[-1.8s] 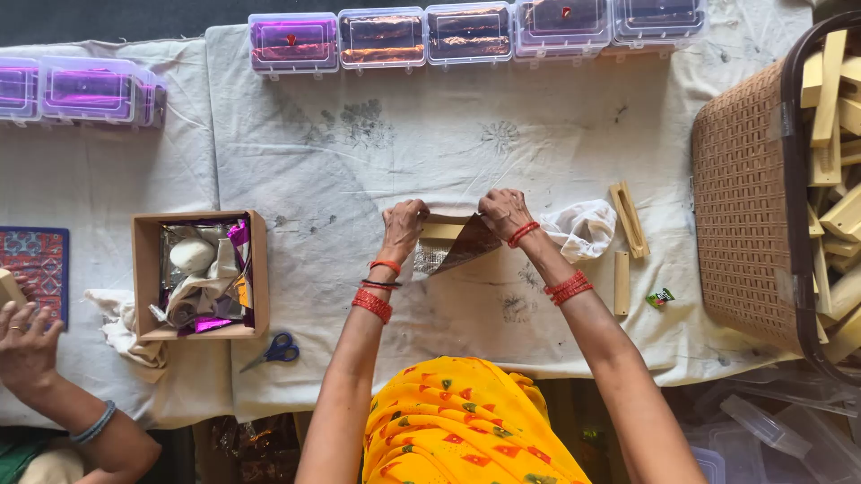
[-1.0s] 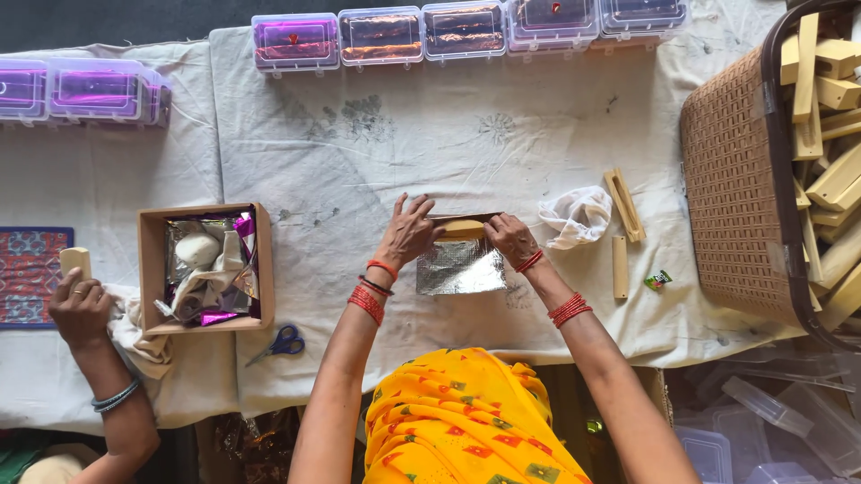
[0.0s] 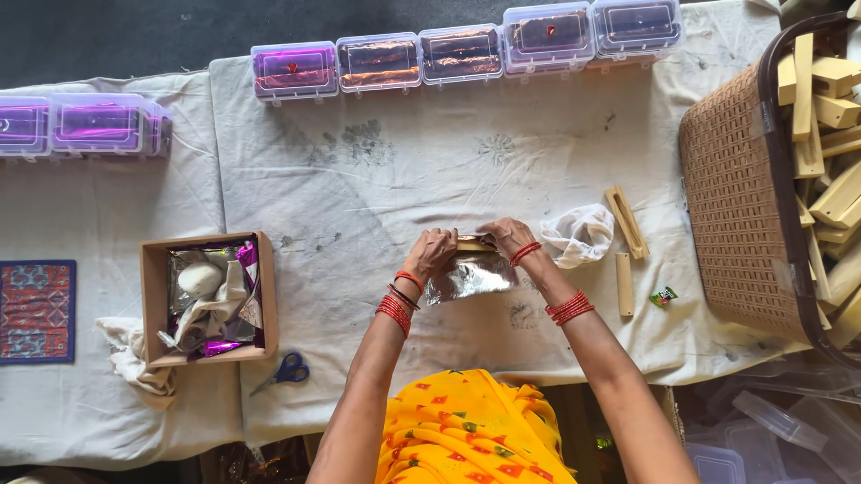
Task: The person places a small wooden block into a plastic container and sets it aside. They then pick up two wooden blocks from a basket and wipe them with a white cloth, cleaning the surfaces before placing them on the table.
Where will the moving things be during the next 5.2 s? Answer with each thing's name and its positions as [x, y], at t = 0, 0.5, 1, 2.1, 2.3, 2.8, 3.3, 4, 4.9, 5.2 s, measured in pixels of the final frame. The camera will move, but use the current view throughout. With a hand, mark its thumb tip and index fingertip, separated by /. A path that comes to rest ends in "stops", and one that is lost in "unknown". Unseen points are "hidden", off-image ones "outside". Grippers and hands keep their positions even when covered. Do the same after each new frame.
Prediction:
copper and silver foil wrapper: [471, 269] [465, 276] [465, 279] [461, 285] [462, 281] [471, 273] [468, 276] [467, 277] [480, 276] [477, 276]
left hand: [446, 244]/[449, 234] [447, 247]/[451, 228] [459, 238]/[455, 233] [455, 254]/[452, 245] [455, 254]/[452, 241] [453, 247]/[455, 240] [451, 252]/[455, 246] [458, 280]/[463, 240] [446, 265]/[454, 253] [447, 262]/[454, 251]
right hand: [487, 233]/[477, 230] [496, 248]/[484, 236] [495, 258]/[481, 242] [490, 263]/[477, 249] [469, 286]/[455, 270] [458, 313]/[445, 289] [488, 254]/[481, 227] [491, 264]/[483, 247] [494, 264]/[497, 238] [484, 274]/[490, 238]

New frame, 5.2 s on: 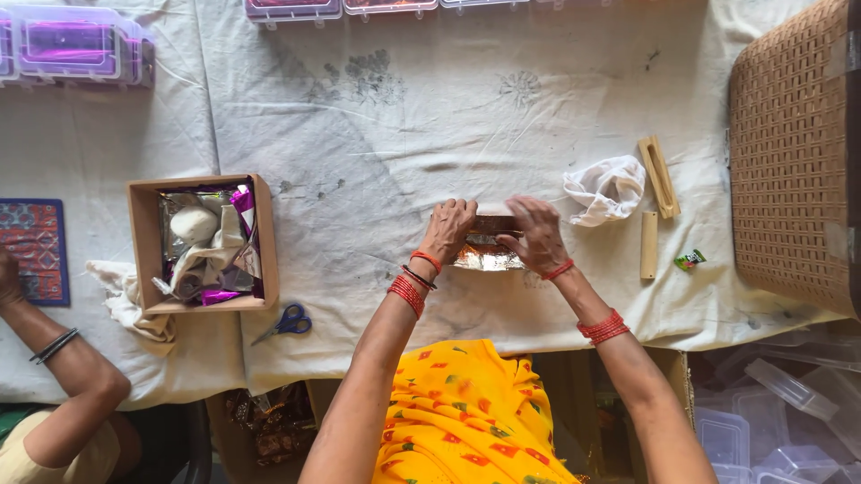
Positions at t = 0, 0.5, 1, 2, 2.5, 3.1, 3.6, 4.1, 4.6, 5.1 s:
copper and silver foil wrapper: [491, 241] [482, 241] [482, 238] [479, 247] [475, 227] [477, 230] [473, 234] [476, 236] [482, 238] [486, 239]
left hand: [459, 223]/[467, 212] [472, 247]/[474, 215] [475, 233]/[468, 217] [472, 258]/[475, 219] [462, 227]/[457, 217] [453, 233]/[460, 219] [463, 234]/[459, 213] [464, 248]/[458, 230] [466, 250]/[464, 235] [472, 264]/[468, 233]
right hand: [499, 239]/[509, 200] [504, 232]/[494, 213] [501, 238]/[493, 213] [502, 242]/[490, 222] [499, 227]/[490, 210] [492, 234]/[488, 215] [494, 239]/[488, 220] [493, 245]/[490, 230] [501, 248]/[497, 222] [506, 247]/[498, 229]

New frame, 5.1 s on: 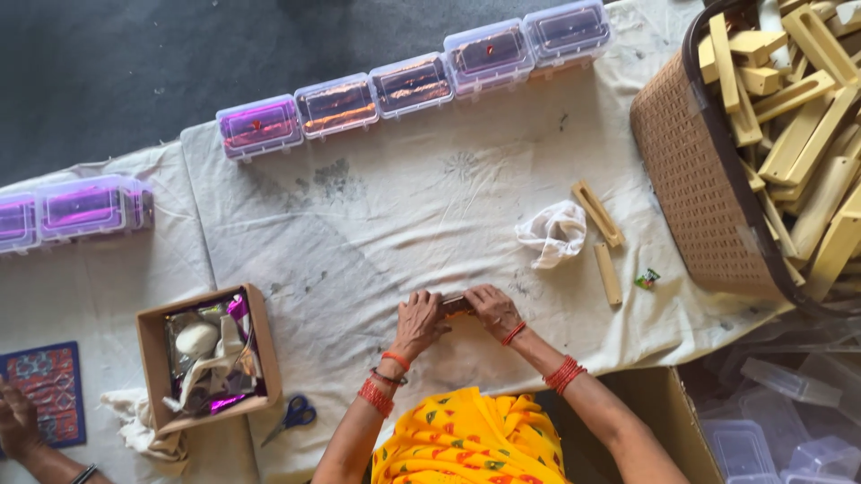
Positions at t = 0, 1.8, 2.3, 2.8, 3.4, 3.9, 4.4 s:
copper and silver foil wrapper: [456, 304] [458, 300] [462, 298] [473, 299] [454, 304] [416, 349] [460, 298]
clear plastic container: hidden hidden [757, 388] [539, 214] [479, 243] [450, 251] [438, 274]
left hand: [449, 330]/[438, 302] [433, 315]/[435, 302] [436, 313]/[438, 300] [451, 310]/[450, 298] [439, 321]/[440, 306] [397, 374]/[391, 365] [434, 305]/[432, 300]
right hand: [477, 307]/[465, 292] [760, 415]/[784, 403] [773, 385]/[780, 353] [542, 256]/[543, 241] [448, 275]/[443, 248] [489, 223]/[478, 214] [479, 247]/[480, 247]

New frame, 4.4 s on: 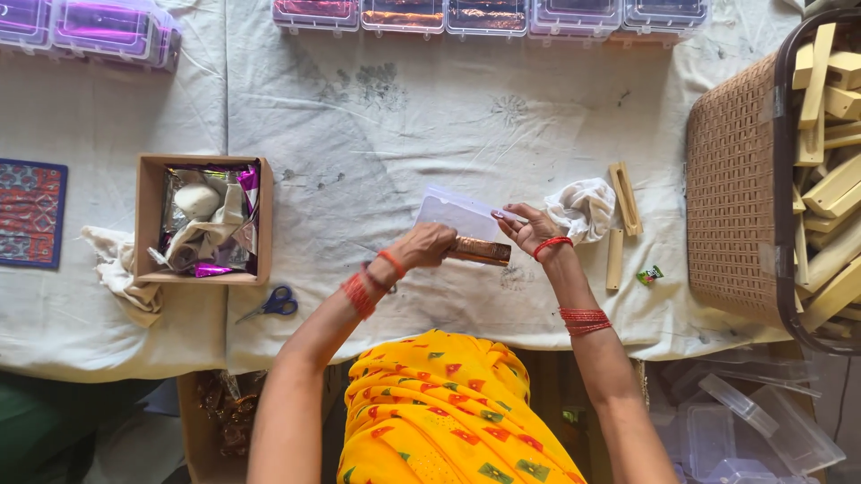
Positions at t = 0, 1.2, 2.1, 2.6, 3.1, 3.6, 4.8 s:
copper and silver foil wrapper: [474, 250] [470, 222] [471, 216] [466, 217] [461, 216] [451, 219] [492, 68]
clear plastic container: [460, 221] [465, 221] [472, 217] [467, 218] [465, 216] [446, 222] [491, 74]
left hand: [445, 249]/[445, 244] [447, 220]/[457, 205] [450, 214]/[461, 202] [444, 223]/[453, 200] [432, 215]/[433, 190] [397, 223]/[399, 217] [425, 267]/[409, 235]
right hand: [510, 205]/[509, 207] [515, 229]/[510, 215] [486, 248]/[494, 237] [480, 256]/[492, 236] [492, 245]/[503, 231] [465, 262]/[460, 236] [514, 115]/[506, 100]

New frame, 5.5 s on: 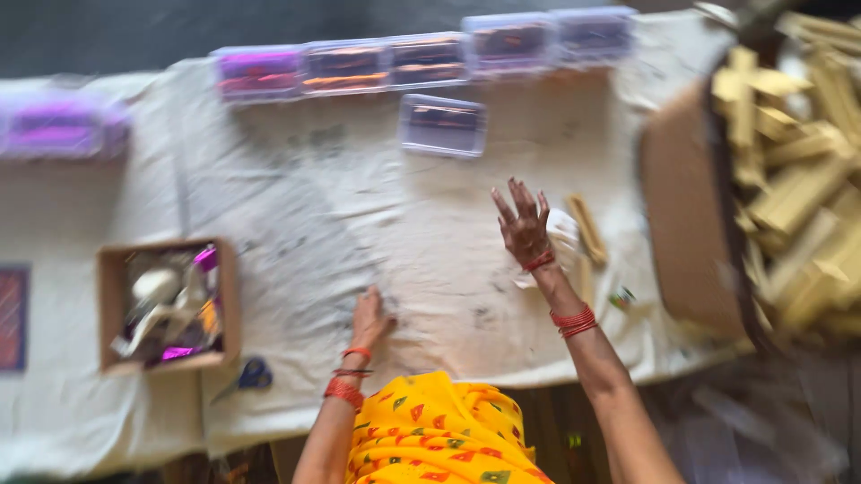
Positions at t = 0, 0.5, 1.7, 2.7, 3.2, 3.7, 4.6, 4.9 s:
white cloth: [560, 245] [560, 245] [560, 245] [560, 245] [560, 245] [560, 245] [524, 236] [521, 254]
left hand: [393, 318]/[373, 287] [390, 312]/[372, 297] [392, 310]/[375, 296] [380, 319]/[361, 298] [376, 320]/[358, 298] [378, 323]/[362, 300] [353, 309]/[351, 288] [371, 300]/[367, 276]
right hand: [502, 217]/[497, 187] [791, 237]/[855, 224] [729, 202]/[763, 181] outside [854, 177]/outside outside [493, 254]/[513, 220] [501, 282]/[506, 268]

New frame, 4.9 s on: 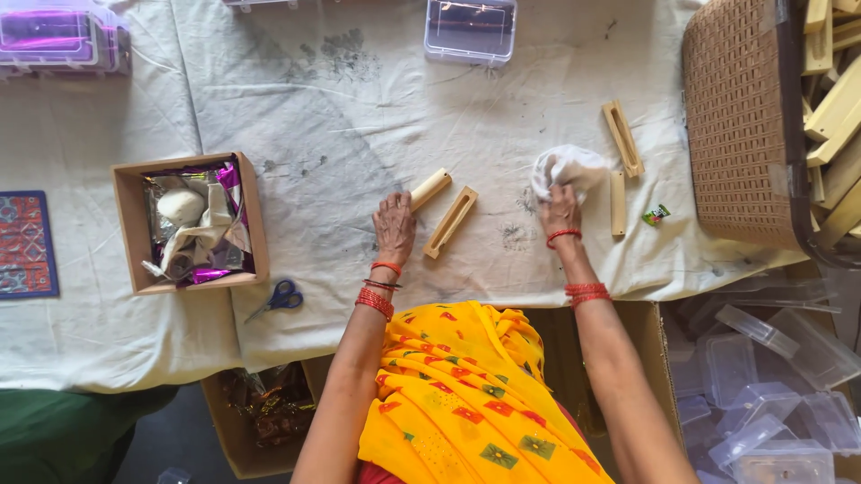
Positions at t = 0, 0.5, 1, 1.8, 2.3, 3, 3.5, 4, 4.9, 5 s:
white cloth: [568, 172] [530, 204] stops
slotted wooden block: [424, 192] [423, 184] [411, 200] [396, 208] stops
slotted wooden block: [451, 222] [450, 212] [461, 207] [442, 218] [433, 227] [422, 206] [423, 211] [444, 246] [449, 182] [449, 174]
slotted wooden block: [622, 138] [622, 138] [622, 138] [622, 138] [595, 136] [440, 215] [433, 215] [453, 249] [457, 182] [458, 174]
left hand: [410, 217]/[407, 191] [428, 211]/[420, 197] [418, 219]/[416, 205] [421, 192]/[453, 188] [429, 203]/[466, 199] [418, 203]/[436, 196] [424, 212]/[438, 205] [456, 228]/[465, 228] [455, 160]/[459, 164] [454, 152]/[460, 156]
right hand: [543, 202]/[549, 188] [474, 216]/[445, 198] [482, 198]/[490, 175] [579, 141]/[601, 122] [596, 145]/[611, 133] [444, 240]/[447, 213] [442, 250]/[451, 217] [463, 241]/[475, 171] [454, 253]/[464, 183] [452, 246]/[463, 176]

